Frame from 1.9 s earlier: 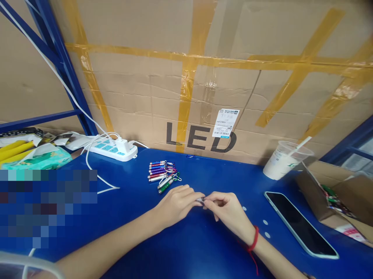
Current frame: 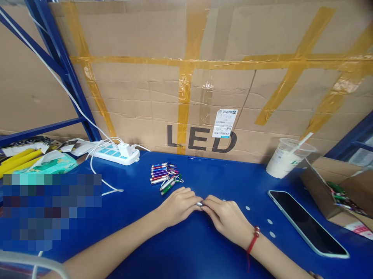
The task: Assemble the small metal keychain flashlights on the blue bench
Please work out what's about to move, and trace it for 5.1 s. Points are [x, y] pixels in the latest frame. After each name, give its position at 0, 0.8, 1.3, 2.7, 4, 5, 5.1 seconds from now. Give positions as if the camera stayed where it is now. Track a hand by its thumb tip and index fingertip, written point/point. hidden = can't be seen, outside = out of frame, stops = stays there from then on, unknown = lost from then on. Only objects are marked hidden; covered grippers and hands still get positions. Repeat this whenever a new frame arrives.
blue metal flashlight body: [198, 204] [199, 204] [198, 201] [182, 187] [180, 185] [174, 183] [175, 185]
blue carabiner clip: [192, 158] [192, 158] [192, 158] [192, 158] [192, 158] [193, 167] [195, 176]
left hand: [202, 205]/[202, 203] [202, 205]/[203, 201] [203, 204]/[203, 199] [183, 180]/[183, 190] [183, 179]/[180, 188] [176, 175]/[174, 184] [178, 175]/[177, 185]
right hand: [204, 204]/[203, 211] [204, 204]/[203, 210] [204, 201]/[203, 209] [203, 200]/[204, 209] [209, 191]/[206, 194] [193, 168]/[194, 170] [195, 174]/[196, 177]

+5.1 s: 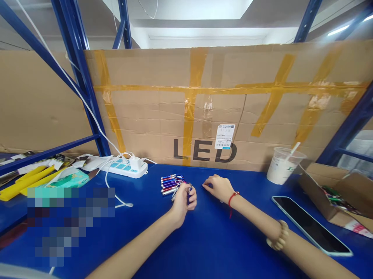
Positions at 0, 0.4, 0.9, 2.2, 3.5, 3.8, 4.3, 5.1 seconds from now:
blue metal flashlight body: [188, 194] [205, 209] [208, 211] [210, 209] [206, 213] [207, 212] [207, 209] [197, 199]
small metal flashlight end cap: hidden [212, 200] [215, 204] [214, 208] [209, 214] [209, 217] [210, 209] hidden
left hand: [190, 184]/[190, 194] [211, 200]/[210, 213] [217, 202]/[215, 218] [211, 210]/[214, 216] [207, 211]/[207, 220] [208, 213]/[207, 221] [208, 208]/[211, 213] [206, 200]/[206, 199]
right hand: [203, 184]/[204, 187] [213, 199]/[209, 197] [215, 203]/[214, 201] [214, 204]/[216, 208] [210, 211]/[211, 215] [208, 216]/[211, 220] [209, 210]/[212, 213] [282, 160]/[283, 161]

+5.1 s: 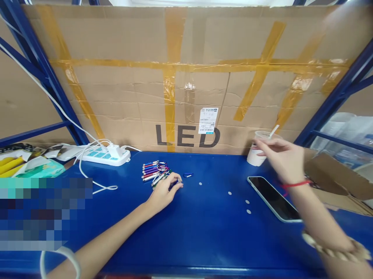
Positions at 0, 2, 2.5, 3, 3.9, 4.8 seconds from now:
blue metal flashlight body: [174, 183] [172, 181] [176, 179] [180, 185] [184, 197] [186, 192]
small metal flashlight end cap: hidden hidden [223, 156] [190, 178] [189, 194] [191, 189]
left hand: [182, 183]/[182, 183] [181, 182]/[179, 179] [180, 178]/[179, 176] [186, 185]/[189, 187] [188, 197]/[188, 202] [187, 194]/[192, 193]

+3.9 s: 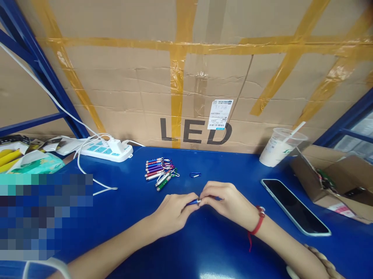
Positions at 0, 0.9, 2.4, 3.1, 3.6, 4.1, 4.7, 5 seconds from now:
blue metal flashlight body: [192, 202] [195, 197] [195, 197] [194, 199] [193, 197] [195, 201] [196, 197] [192, 191]
small metal flashlight end cap: [199, 201] [201, 196] [200, 197] [198, 200] [197, 197] [198, 200] [201, 194] [198, 189]
left hand: [197, 203]/[197, 208] [196, 200]/[201, 198] [194, 197]/[195, 196] [195, 198]/[196, 197] [194, 197]/[196, 196] [196, 202]/[198, 198] [195, 198]/[200, 195] [193, 193]/[199, 191]
right hand: [201, 197]/[201, 204] [199, 200]/[204, 201] [196, 198]/[203, 218] [195, 200]/[205, 221] [197, 195]/[200, 214] [194, 200]/[202, 216] [199, 190]/[201, 207] [198, 190]/[200, 196]

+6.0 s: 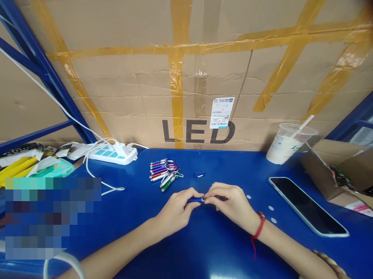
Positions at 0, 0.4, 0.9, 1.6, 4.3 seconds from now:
blue metal flashlight body: [196, 200] [196, 200] [198, 203] [198, 198] [177, 168]
left hand: [198, 201]/[202, 200] [197, 201]/[202, 201] [200, 203]/[205, 202] [200, 199]/[207, 194] [179, 175]/[178, 165]
right hand: [203, 197]/[203, 203] [204, 197]/[203, 204] [199, 202]/[208, 212] [203, 199]/[206, 207] unknown

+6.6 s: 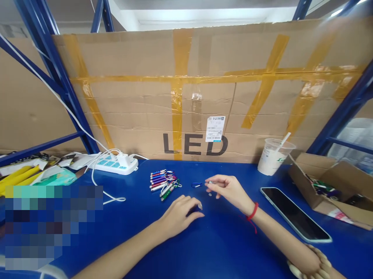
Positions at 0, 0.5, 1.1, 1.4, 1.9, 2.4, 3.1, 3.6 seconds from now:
blue metal flashlight body: [195, 208] [193, 205] [195, 202] [197, 208] [198, 216] [199, 219] [199, 207] [194, 200]
small metal flashlight end cap: [206, 182] [205, 197] [203, 200] [202, 207] [203, 216] [202, 220] [202, 206] [199, 199]
left hand: [203, 213]/[200, 210] [199, 209]/[197, 207] [199, 205]/[198, 202] [199, 210]/[200, 207] [202, 218]/[201, 217] [202, 222]/[199, 217] [200, 208]/[204, 200] [195, 201]/[198, 199]
right hand: [207, 185]/[204, 184] [209, 198]/[198, 192] [211, 201]/[198, 198] [204, 206]/[199, 209] [202, 214]/[204, 218] [198, 221]/[206, 227] [201, 203]/[204, 217] [202, 203]/[202, 200]

